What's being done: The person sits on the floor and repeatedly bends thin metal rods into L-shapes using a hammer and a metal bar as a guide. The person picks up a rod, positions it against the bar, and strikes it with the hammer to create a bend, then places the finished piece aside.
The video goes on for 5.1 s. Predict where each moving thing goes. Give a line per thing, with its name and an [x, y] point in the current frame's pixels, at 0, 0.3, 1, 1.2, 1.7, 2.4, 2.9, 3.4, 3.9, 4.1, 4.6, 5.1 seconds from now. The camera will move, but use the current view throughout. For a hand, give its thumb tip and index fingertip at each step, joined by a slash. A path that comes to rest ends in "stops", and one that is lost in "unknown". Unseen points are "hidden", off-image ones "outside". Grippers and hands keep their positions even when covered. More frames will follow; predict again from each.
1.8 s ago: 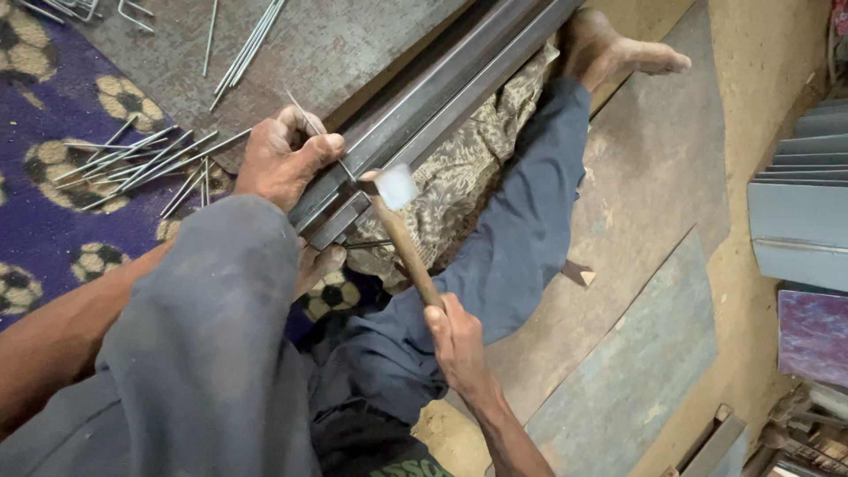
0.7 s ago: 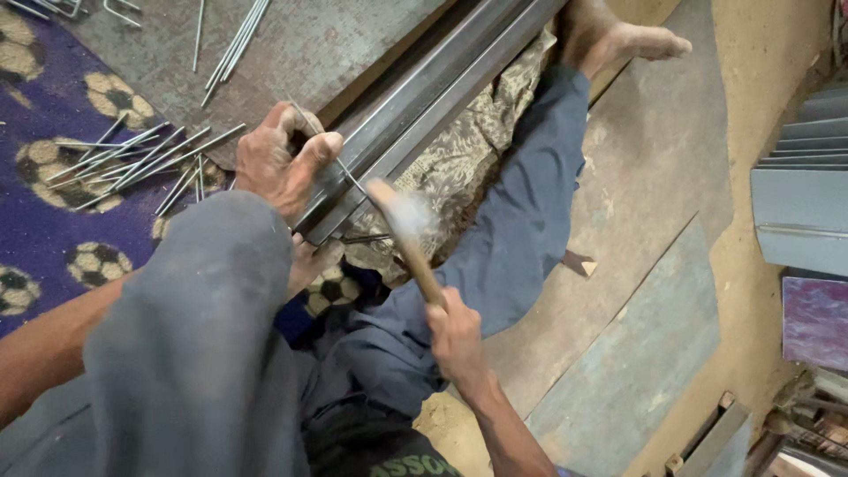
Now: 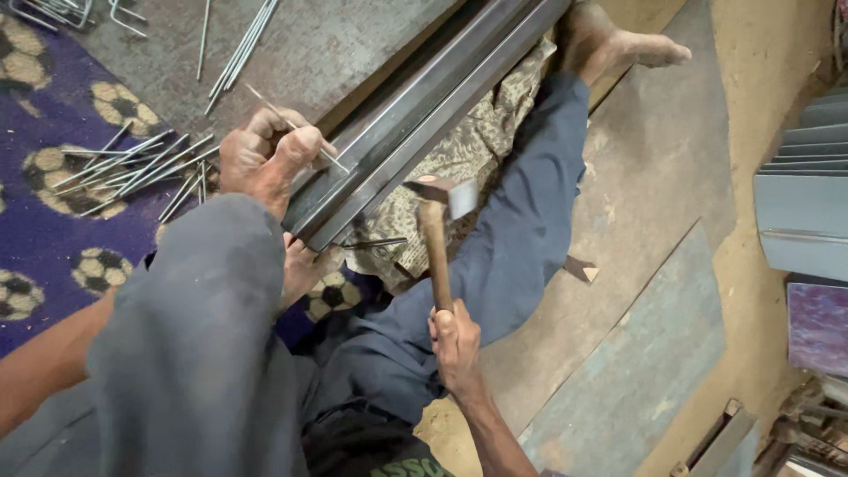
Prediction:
wooden-handled hammer: [435, 241] [456, 228] [421, 273] [397, 237] [450, 231] [453, 226] [445, 226] [442, 225] [420, 229] [431, 254] [433, 287] [393, 236]
thin metal rod: [298, 130] [296, 136] [324, 169] [328, 175] [287, 136] hidden hidden hidden hidden hidden hidden hidden
thin metal rod: hidden hidden hidden hidden hidden hidden hidden [318, 124] [319, 152] [319, 154] [318, 152] [324, 157]
left hand: [309, 137]/[309, 136] [305, 135]/[303, 138] [336, 163]/[316, 155] [333, 163]/[319, 157] [298, 136]/[302, 143] [249, 57]/[222, 37] [257, 42]/[240, 42] [322, 121]/[327, 133] [325, 147]/[318, 148] [325, 149]/[318, 150] [326, 150]/[318, 151] [332, 153]/[320, 150]
right hand: [448, 310]/[435, 321] [458, 299]/[437, 310] [437, 327]/[433, 322] [429, 309]/[428, 314] [452, 306]/[431, 316] [452, 303]/[429, 311] [448, 301]/[425, 309] [448, 301]/[425, 310] [443, 307]/[426, 320] [451, 328]/[437, 326] [441, 329]/[435, 325] [435, 312]/[429, 314]

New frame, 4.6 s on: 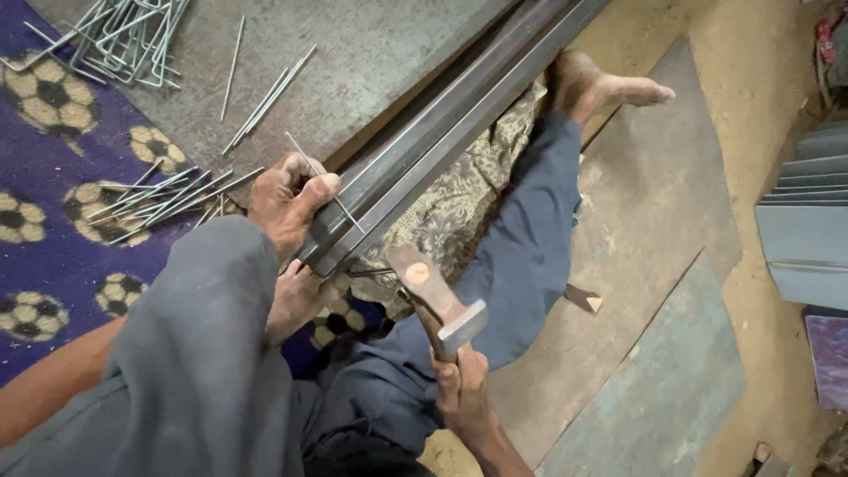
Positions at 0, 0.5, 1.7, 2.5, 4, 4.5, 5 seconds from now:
wooden-handled hammer: [432, 311] [395, 263] [464, 250] [454, 247] [418, 260] [397, 269] [404, 257]
thin metal rod: [326, 184] [331, 189] [291, 171] hidden hidden hidden hidden
left hand: [333, 182]/[326, 184] [338, 185]/[327, 183] [294, 168]/[300, 172] [280, 107]/[258, 96] [331, 170]/[322, 164] [329, 174]/[320, 175] [334, 176]/[322, 175]
right hand: [440, 352]/[435, 349] [434, 336]/[430, 339] [460, 325]/[437, 336] [453, 322]/[431, 332] [440, 334]/[426, 348] [435, 337]/[434, 339] [438, 333]/[435, 340]

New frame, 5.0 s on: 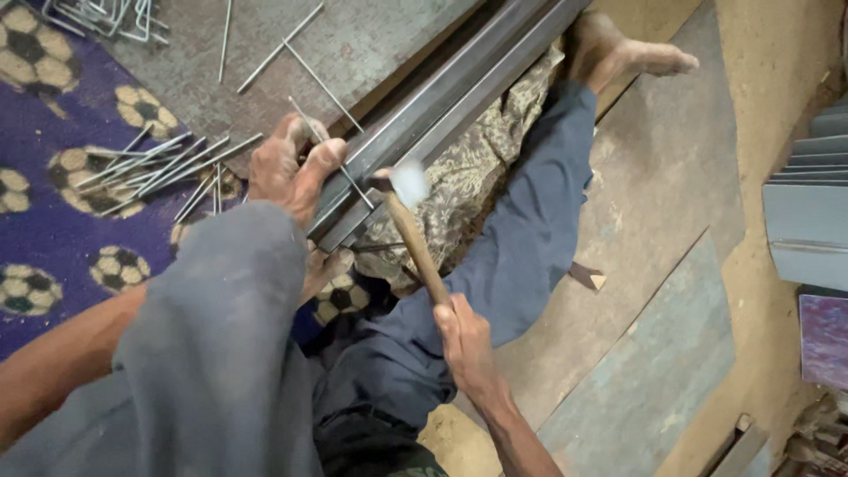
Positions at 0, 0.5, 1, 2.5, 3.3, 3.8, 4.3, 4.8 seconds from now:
wooden-handled hammer: [409, 233] [431, 265] [453, 238] [453, 228] [452, 227] [447, 228] [441, 253] [457, 288]
thin metal rod: [331, 152] [334, 160] [307, 146] hidden hidden hidden hidden hidden
thin metal rod: [225, 37] [225, 37] [225, 37] outside [305, 28] [340, 147] [329, 156] [324, 157]
left hand: [339, 147]/[325, 145] [341, 151]/[326, 146] [315, 142]/[322, 144] [241, 13]/[224, 13] [297, 92]/[278, 21] [334, 147]/[332, 145] [335, 156]/[326, 156] [333, 158]/[326, 158]
right hand: [444, 312]/[440, 318] [445, 323]/[442, 323] [458, 311]/[439, 322] [457, 301]/[433, 312] [455, 300]/[433, 312] [453, 304]/[434, 317] [460, 331]/[444, 335] [457, 333]/[444, 333]

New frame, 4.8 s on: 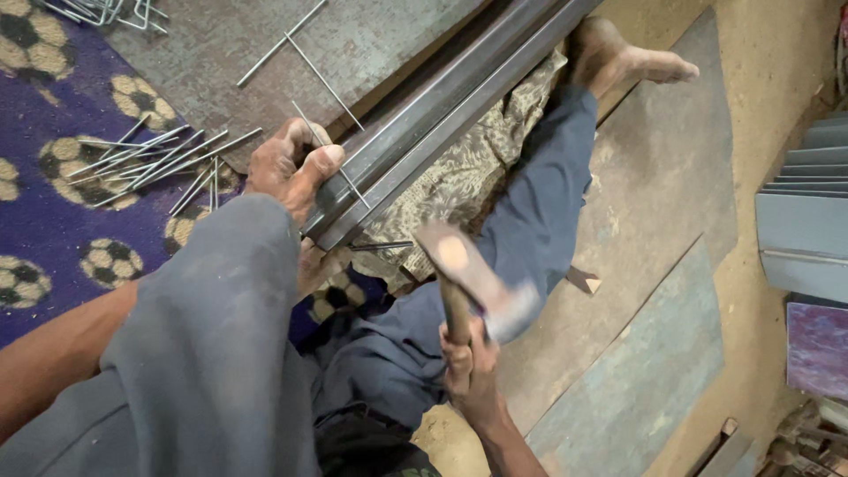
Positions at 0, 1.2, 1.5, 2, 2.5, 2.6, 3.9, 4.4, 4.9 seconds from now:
wooden-handled hammer: [456, 289] [446, 243] [457, 233] [451, 282] [389, 245] [399, 245] [411, 238] [426, 230] [438, 195]
thin metal rod: [331, 155] [311, 141] [314, 147] [338, 175] [332, 177] [333, 178] [309, 144] [238, 61] hidden
left hand: [336, 155]/[328, 154] [321, 145]/[324, 147] [318, 145]/[319, 144] [342, 167]/[330, 159] [354, 210]/[337, 150] [348, 205]/[329, 150] [298, 129]/[304, 129] [250, 77]/[251, 72] [230, 64]/[213, 56]
right hand: [454, 334]/[442, 333] [452, 315]/[432, 323] [458, 309]/[435, 318] [450, 339]/[439, 342] [426, 316]/[425, 321] [429, 320]/[426, 325] [432, 314]/[426, 324] [439, 307]/[425, 319] [447, 257]/[436, 269]

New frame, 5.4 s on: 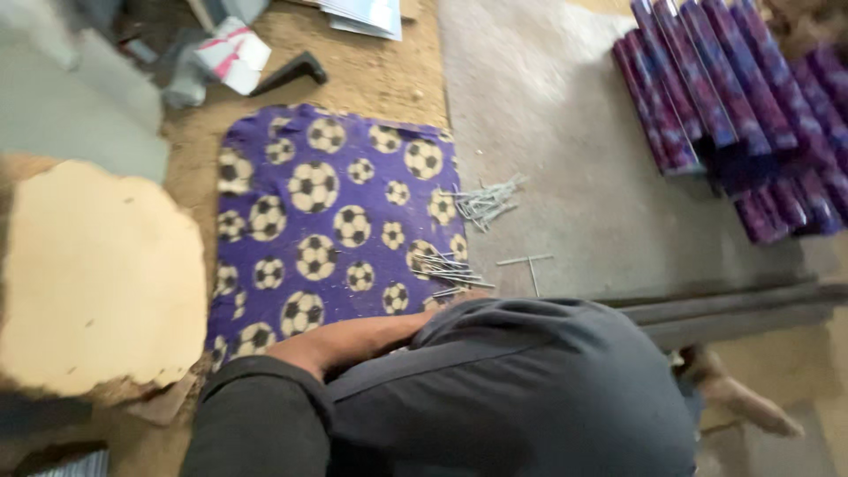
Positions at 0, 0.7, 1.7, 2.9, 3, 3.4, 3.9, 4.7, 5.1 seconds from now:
wooden-handled hammer: hidden hidden [599, 431] [549, 383] [556, 388] [567, 387] [583, 412] [569, 404] [581, 406]
thin metal rod: [534, 277] hidden [558, 268] [534, 306] [535, 308] [541, 305] [543, 307] [540, 290] [528, 281]
left hand: [500, 322]/[499, 319] [517, 299]/[522, 294] [564, 264]/[565, 263] [545, 303]/[533, 303] [545, 303]/[535, 303] [551, 301]/[539, 301] [556, 304]/[543, 303] [553, 290]/[547, 294] [537, 275]/[532, 280]
right hand: [565, 430]/[549, 442] [562, 467]/[546, 468] outside/[545, 476] [572, 447]/[560, 462] [575, 452]/[561, 466] [578, 454]/[563, 467] [584, 455]/[568, 460] [571, 460]/[547, 472] [575, 460]/[548, 470]

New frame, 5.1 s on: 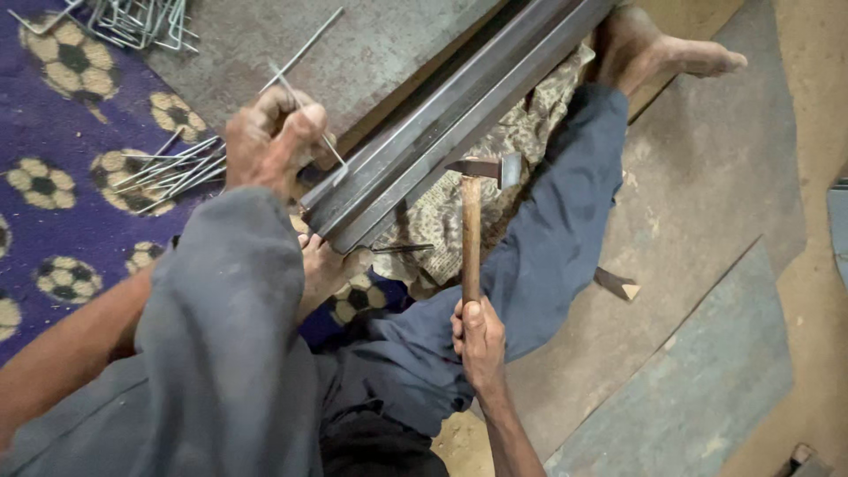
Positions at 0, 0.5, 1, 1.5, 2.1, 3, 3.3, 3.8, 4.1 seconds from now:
wooden-handled hammer: [472, 225] [465, 225] [459, 228] [456, 227] [435, 233] [477, 281] [463, 256] [425, 241] [441, 246]
thin metal rod: [302, 50] [306, 32] [348, 80] [362, 161] [341, 148] [335, 149] [336, 152] [350, 156] [356, 166]
left hand: [309, 107]/[310, 114] [305, 44]/[284, 25] [336, 55]/[324, 12] [352, 156]/[321, 60] [352, 147]/[349, 132] [352, 149]/[345, 145] [355, 148]/[347, 142] [362, 150]/[349, 140] [364, 151]/[351, 143]
right hand: [478, 302]/[458, 314] [471, 300]/[453, 312] [466, 303]/[450, 313] [466, 304]/[451, 316] [457, 313]/[442, 326] [472, 323]/[463, 325] [471, 321]/[462, 320] [459, 313]/[457, 319] [460, 312]/[457, 319]

